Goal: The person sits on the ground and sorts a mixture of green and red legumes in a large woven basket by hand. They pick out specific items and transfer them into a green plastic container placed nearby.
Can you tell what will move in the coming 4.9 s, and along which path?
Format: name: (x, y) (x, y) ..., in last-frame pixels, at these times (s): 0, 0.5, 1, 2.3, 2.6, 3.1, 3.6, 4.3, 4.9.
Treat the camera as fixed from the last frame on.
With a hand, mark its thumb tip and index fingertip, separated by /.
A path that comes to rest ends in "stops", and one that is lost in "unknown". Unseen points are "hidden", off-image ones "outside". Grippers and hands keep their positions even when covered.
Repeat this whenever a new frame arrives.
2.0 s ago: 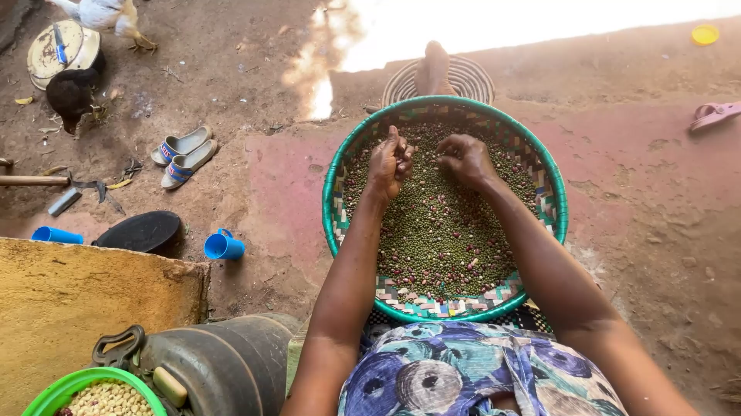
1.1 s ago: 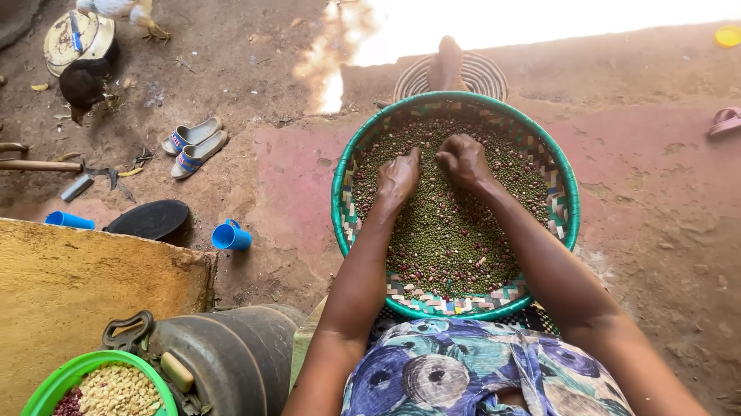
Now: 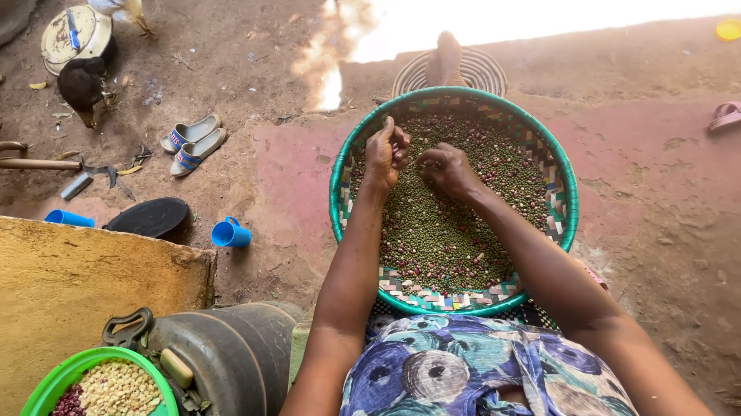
handful of red beans: (394, 146) hidden hidden (410, 143) (407, 144) (405, 140) (400, 145) (417, 152) (419, 163)
left hand: (389, 118)/(404, 133) (410, 156)/(406, 162) (407, 163)/(404, 163) (405, 116)/(417, 125) (403, 117)/(414, 128) (400, 114)/(412, 123) (391, 110)/(404, 131) (411, 125)/(428, 133) (425, 132)/(429, 143)
right hand: (421, 172)/(418, 163) (453, 151)/(448, 146) (434, 185)/(434, 178) (429, 266)/(421, 219) (380, 243)/(390, 232) (442, 192)/(438, 156) (463, 191)/(453, 188) (457, 135)/(460, 135) (466, 131)/(469, 127)

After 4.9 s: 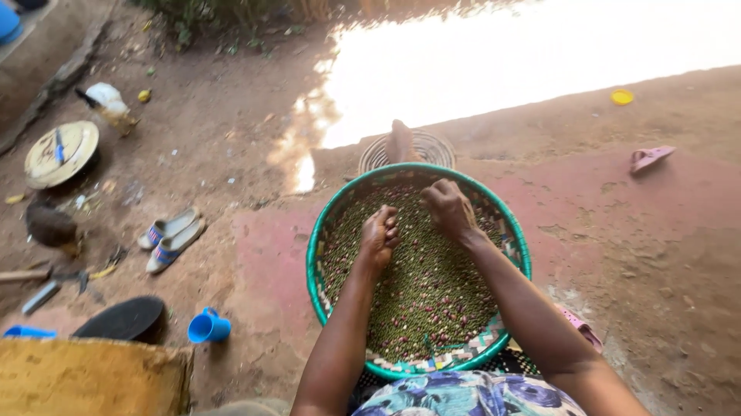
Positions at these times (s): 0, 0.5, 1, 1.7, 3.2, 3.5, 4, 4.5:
handful of red beans: (387, 231) (382, 227) (374, 224) (378, 224) (399, 230) (407, 235) (229, 389) outside
left hand: (388, 204)/(392, 212) (373, 199)/(385, 210) (362, 200)/(373, 204) (369, 200)/(381, 204) (386, 204)/(407, 215) (399, 208)/(403, 222) (272, 206)/(287, 223) outside
right hand: (422, 199)/(424, 195) (412, 208)/(416, 207) (440, 197)/(435, 193) (432, 225)/(432, 212) (411, 204)/(406, 200) (395, 228)/(389, 231) (408, 241)/(403, 216) (414, 220)/(419, 234)

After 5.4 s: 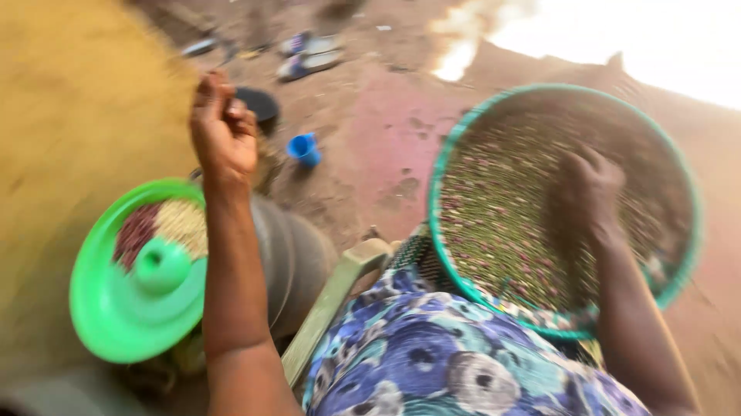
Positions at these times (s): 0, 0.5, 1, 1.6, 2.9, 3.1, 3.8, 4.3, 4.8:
green-rimmed woven basket of legumes: (564, 211) (564, 211) (552, 198) (553, 199) (547, 200) (557, 204) stops
left hand: (211, 79)/(213, 79) (436, 133)/(429, 134) (448, 165)/(436, 179) (450, 167)/(439, 176) (442, 166)/(430, 178) (464, 141)/(452, 119) (574, 160)/(582, 149) (569, 149)/(566, 147) (564, 146)/(570, 145)
right hand: (565, 156)/(569, 167) (562, 230)/(603, 187) (469, 247)/(446, 222) (544, 135)/(552, 111) (503, 268)/(484, 242) (577, 152)/(570, 166) (585, 165)/(586, 152) (594, 150)/(597, 139) (582, 176)/(586, 161)

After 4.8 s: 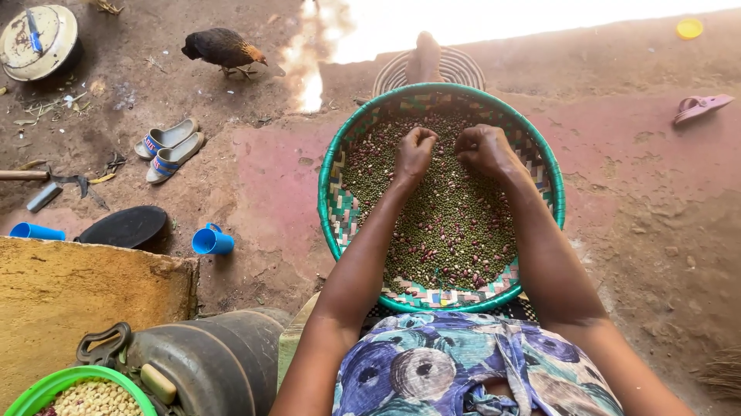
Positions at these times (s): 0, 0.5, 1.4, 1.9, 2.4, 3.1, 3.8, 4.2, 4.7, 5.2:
left hand: (432, 140)/(437, 137) (447, 157)/(443, 149) (444, 152)/(439, 149) (442, 131)/(434, 137) (421, 124)/(441, 141) (434, 125)/(441, 127) (429, 153)/(433, 157) (430, 160)/(429, 152) (427, 144)/(425, 144) (432, 153)/(432, 151)
right hand: (458, 159)/(455, 146) (462, 138)/(452, 132) (444, 149)/(441, 145) (449, 133)/(446, 130) (452, 145)/(433, 129) (443, 158)/(432, 141) (458, 138)/(450, 131) (450, 146)/(445, 136) (448, 145)/(445, 139) (437, 153)/(431, 147)

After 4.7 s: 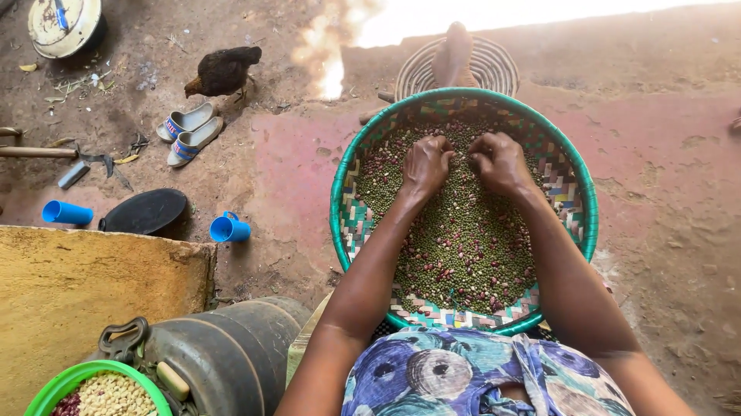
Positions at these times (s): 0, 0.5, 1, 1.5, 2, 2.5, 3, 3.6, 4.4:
left hand: (451, 155)/(449, 154) (456, 163)/(456, 161) (455, 137)/(455, 143) (459, 139)/(459, 148) (455, 137)/(465, 149) (447, 138)/(457, 137) (439, 123)/(451, 132) (444, 157)/(449, 148) (458, 150)/(447, 151)
right hand: (474, 157)/(471, 150) (462, 164)/(455, 158) (465, 144)/(461, 135) (465, 145)/(460, 134) (488, 137)/(483, 124) (471, 138)/(461, 133) (456, 163)/(456, 159) (458, 162)/(461, 158) (462, 155)/(465, 141)

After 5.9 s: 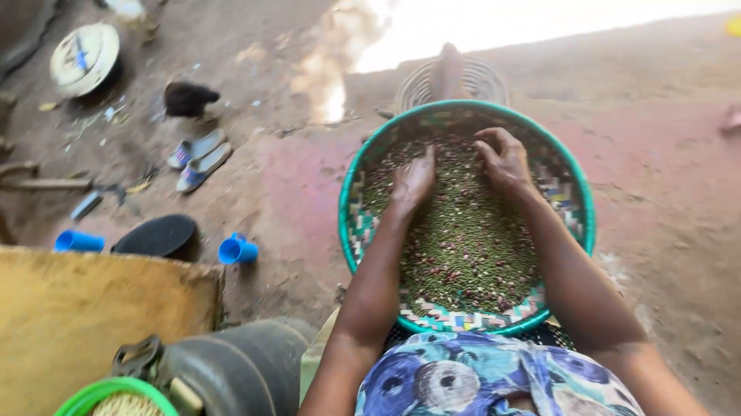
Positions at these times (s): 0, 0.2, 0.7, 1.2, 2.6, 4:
left hand: (433, 165)/(433, 158) (444, 173)/(441, 165) (442, 168)/(446, 165) (447, 164)/(447, 163) (446, 144)/(452, 153) (393, 131)/(404, 126)
right hand: (478, 143)/(475, 134) (470, 165)/(470, 152) (456, 168)/(455, 158) (479, 155)/(470, 149) (471, 147)/(468, 144) (391, 222)/(381, 200)

